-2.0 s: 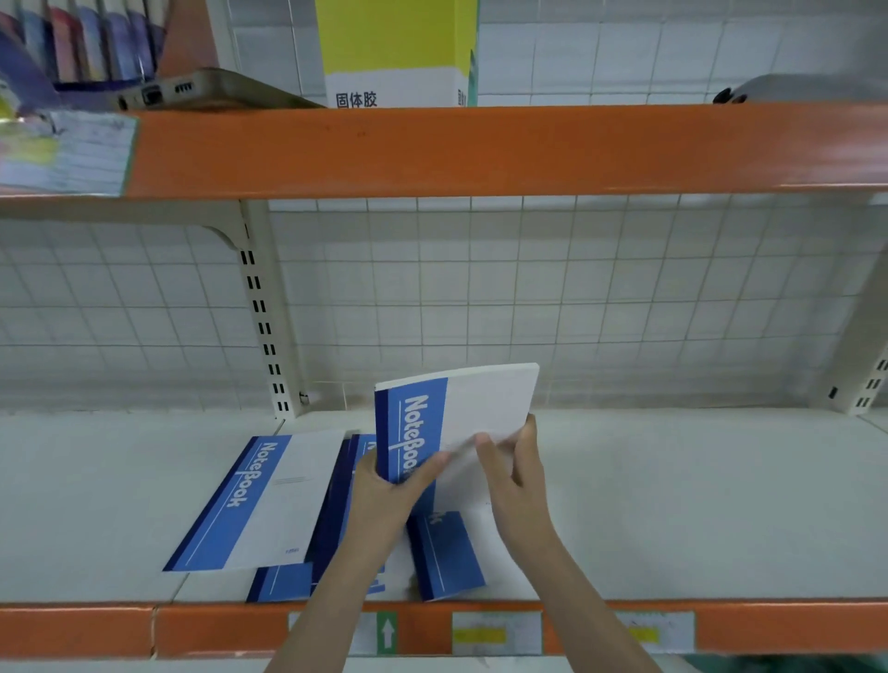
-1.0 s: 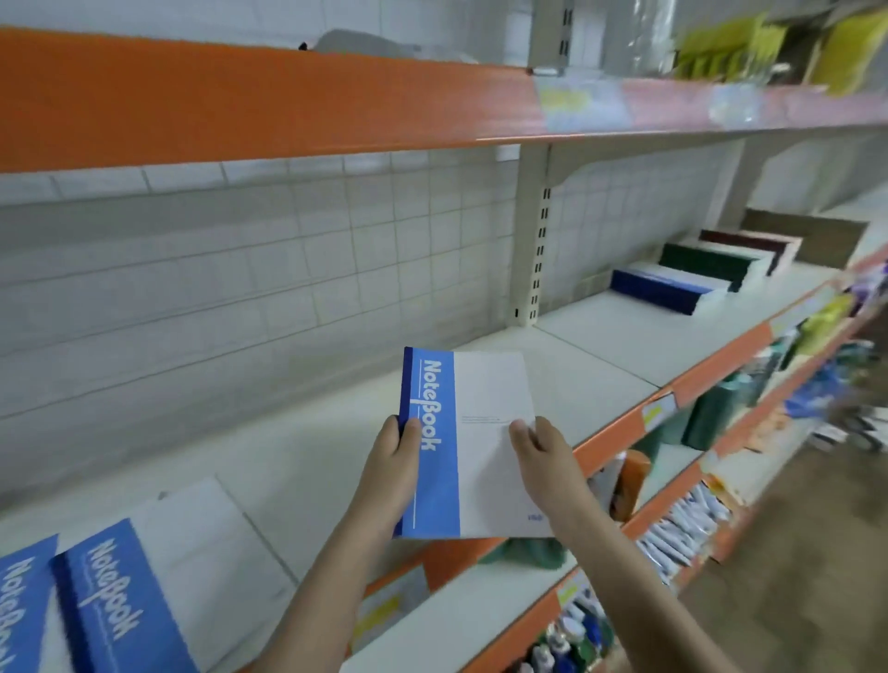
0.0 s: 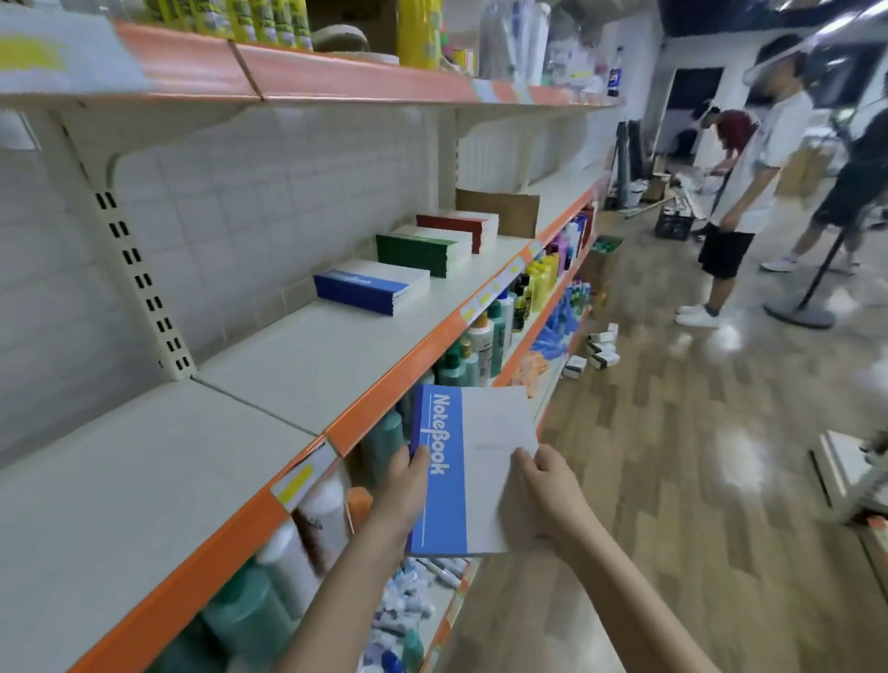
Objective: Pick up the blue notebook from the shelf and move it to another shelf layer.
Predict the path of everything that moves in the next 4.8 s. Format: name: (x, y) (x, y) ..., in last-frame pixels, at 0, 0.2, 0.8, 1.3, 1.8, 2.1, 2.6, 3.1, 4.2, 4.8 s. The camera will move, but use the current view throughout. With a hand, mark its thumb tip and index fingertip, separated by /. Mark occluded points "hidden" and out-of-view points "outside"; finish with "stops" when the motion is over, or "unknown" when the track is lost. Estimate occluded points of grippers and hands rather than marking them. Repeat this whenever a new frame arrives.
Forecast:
bunch of blue and white notebooks: (476, 466) (517, 438) (518, 307) (456, 258) (416, 231) (403, 238) (395, 248) (391, 255) (390, 253) hidden
left hand: (427, 442)/(440, 451) (473, 415)/(485, 424) (485, 299)/(493, 300) (418, 264)/(426, 270) (367, 260)/(378, 265) (350, 271)/(365, 271) (347, 283)/(362, 280) (346, 288)/(353, 290) (252, 380)/(206, 390) outside
right hand: (522, 443)/(530, 472) (561, 424)/(566, 448) (546, 302)/(551, 311) (471, 254)/(479, 265) (402, 242)/(413, 244) (388, 253)/(399, 259) (384, 258)/(383, 267) (378, 266)/(378, 268) (290, 339)/(260, 335) (46, 651)/outside

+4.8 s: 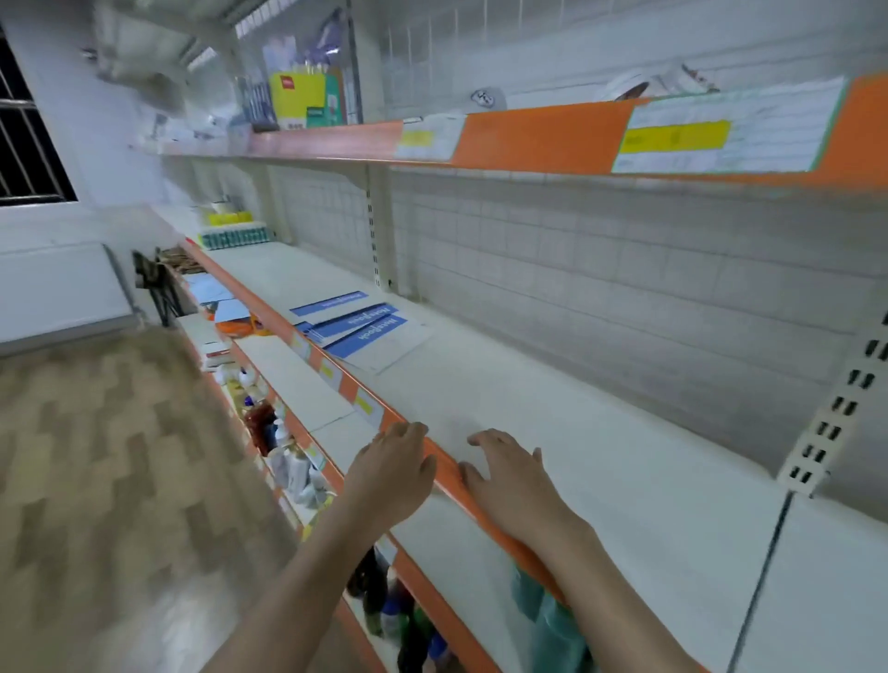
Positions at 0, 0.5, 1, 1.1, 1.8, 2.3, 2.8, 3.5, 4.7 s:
bunch of blue and white notebooks: (380, 341) (380, 341) (380, 341) (380, 341) (389, 350) (393, 356) (381, 341) (384, 345) (367, 330)
left hand: (431, 446)/(425, 419) (350, 391)/(347, 377) (335, 336)/(335, 326) (337, 334)/(337, 326) (357, 309)/(365, 304) (362, 315)/(374, 307) (345, 312)/(363, 301) (345, 314)/(365, 307) (347, 309)/(358, 304)
right hand: (463, 457)/(467, 433) (370, 386)/(376, 374) (351, 340)/(357, 330) (353, 340)/(359, 331) (353, 314)/(372, 312) (371, 313)/(388, 303) (355, 299)/(358, 302) (358, 305)/(350, 307) (358, 291)/(362, 285)

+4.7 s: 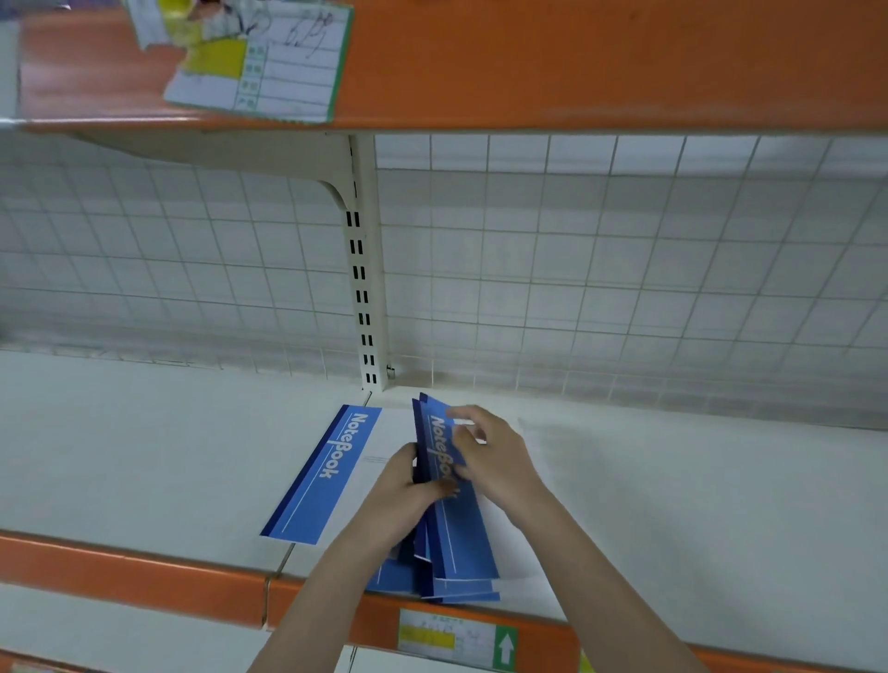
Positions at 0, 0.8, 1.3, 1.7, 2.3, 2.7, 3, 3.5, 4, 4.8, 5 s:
bunch of blue and white notebooks: (483, 488) (466, 421) (616, 457) outside hidden hidden hidden outside outside outside outside
left hand: (458, 474)/(450, 448) (449, 422)/(444, 415) (549, 395)/(561, 423) (883, 486)/outside outside unknown
right hand: (457, 426)/(442, 408) (518, 419)/(503, 404) (682, 442)/(676, 470) outside unknown

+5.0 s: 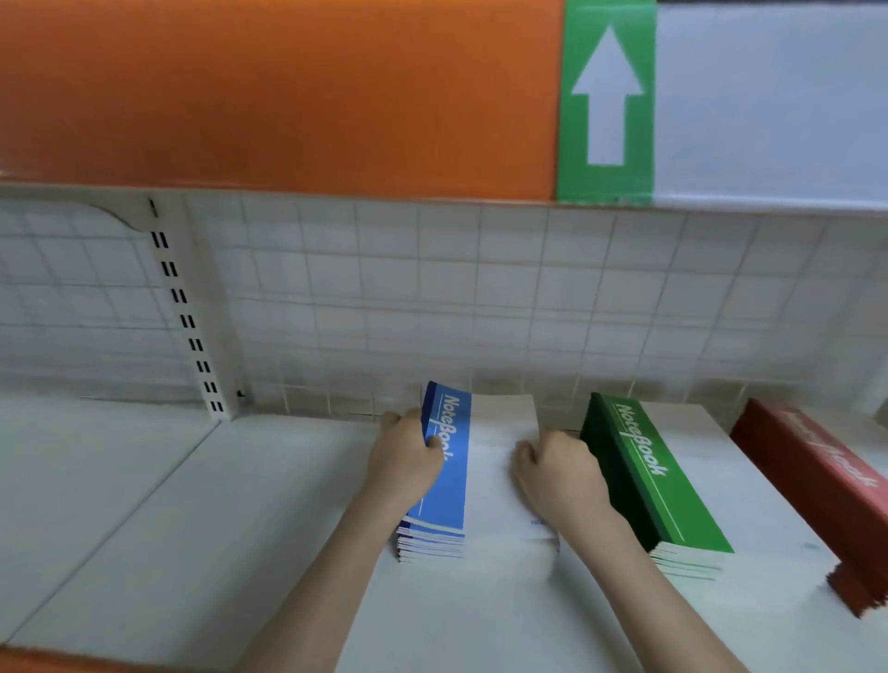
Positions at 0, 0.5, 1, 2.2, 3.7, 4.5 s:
bunch of blue and white notebooks: (480, 462) (482, 460) (481, 461) (339, 433) hidden hidden
left hand: (428, 433)/(432, 433) (430, 441)/(446, 433) (443, 433)/(445, 431) outside outside outside
right hand: (526, 434)/(540, 463) (507, 443)/(523, 443) (499, 440)/(517, 441) (12, 508)/(46, 451) outside outside

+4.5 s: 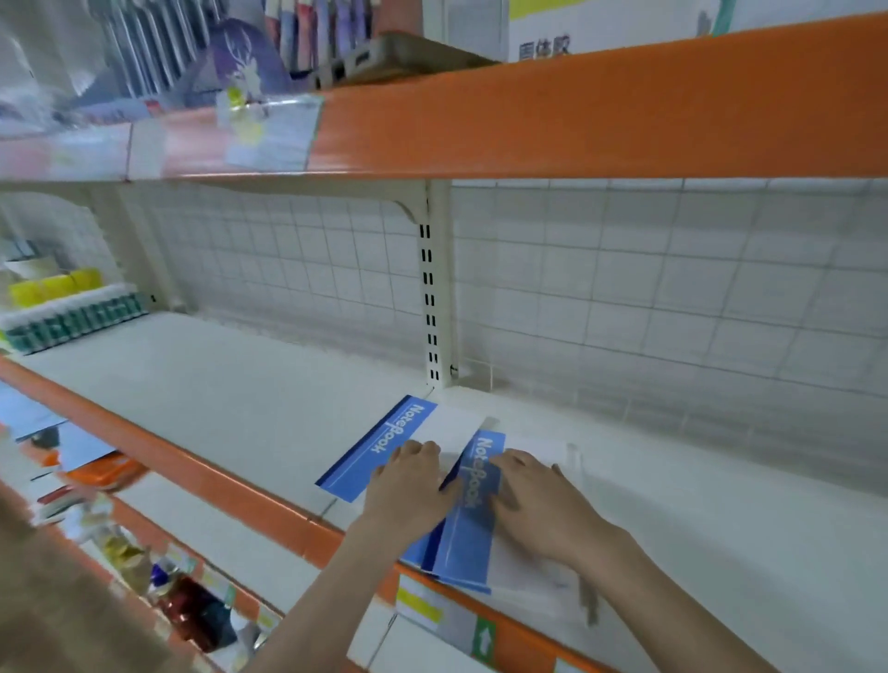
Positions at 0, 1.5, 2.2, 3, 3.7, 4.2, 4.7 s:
bunch of blue and white notebooks: (465, 493) (515, 505) (520, 502) (530, 502) (512, 505) (506, 494) (482, 428)
left hand: (463, 473)/(436, 450) (478, 467)/(458, 469) (453, 452)/(482, 430) (445, 436)/(470, 418) (449, 456)/(462, 426) (478, 461)/(469, 435) (463, 390)/(454, 384)
right hand: (491, 488)/(486, 460) (585, 493)/(597, 475) (452, 471)/(492, 464) (475, 462)/(482, 413) (477, 441)/(476, 426) (503, 448)/(522, 404) (522, 411)/(520, 401)

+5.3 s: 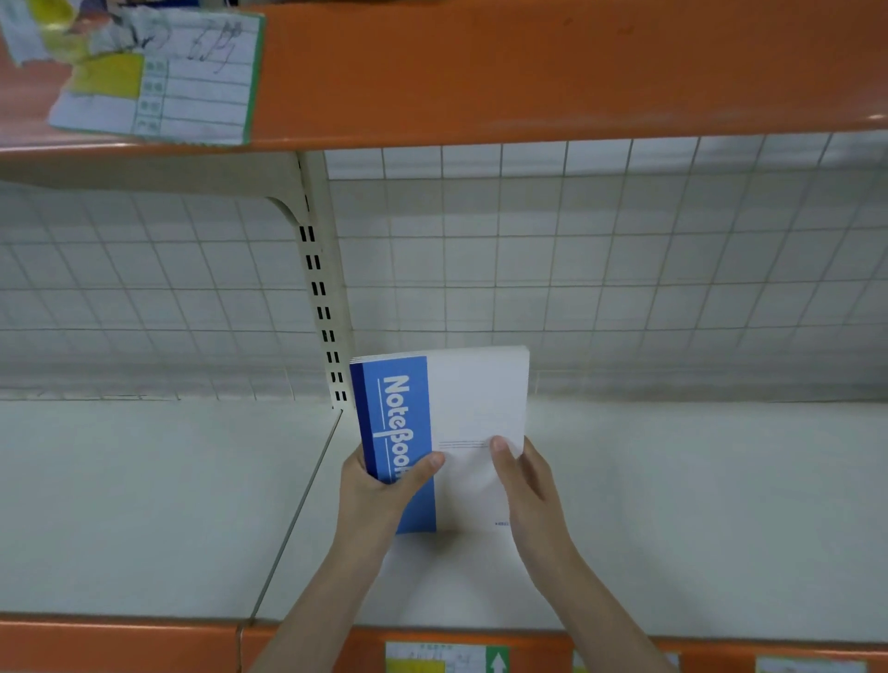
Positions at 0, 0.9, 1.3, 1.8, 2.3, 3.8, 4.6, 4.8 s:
bunch of blue and white notebooks: (444, 437) (731, 483) outside outside outside outside outside outside
left hand: (444, 451)/(420, 423) (662, 417)/(675, 444) outside outside outside outside outside outside
right hand: (492, 434)/(467, 429) (811, 468)/(782, 497) outside unknown

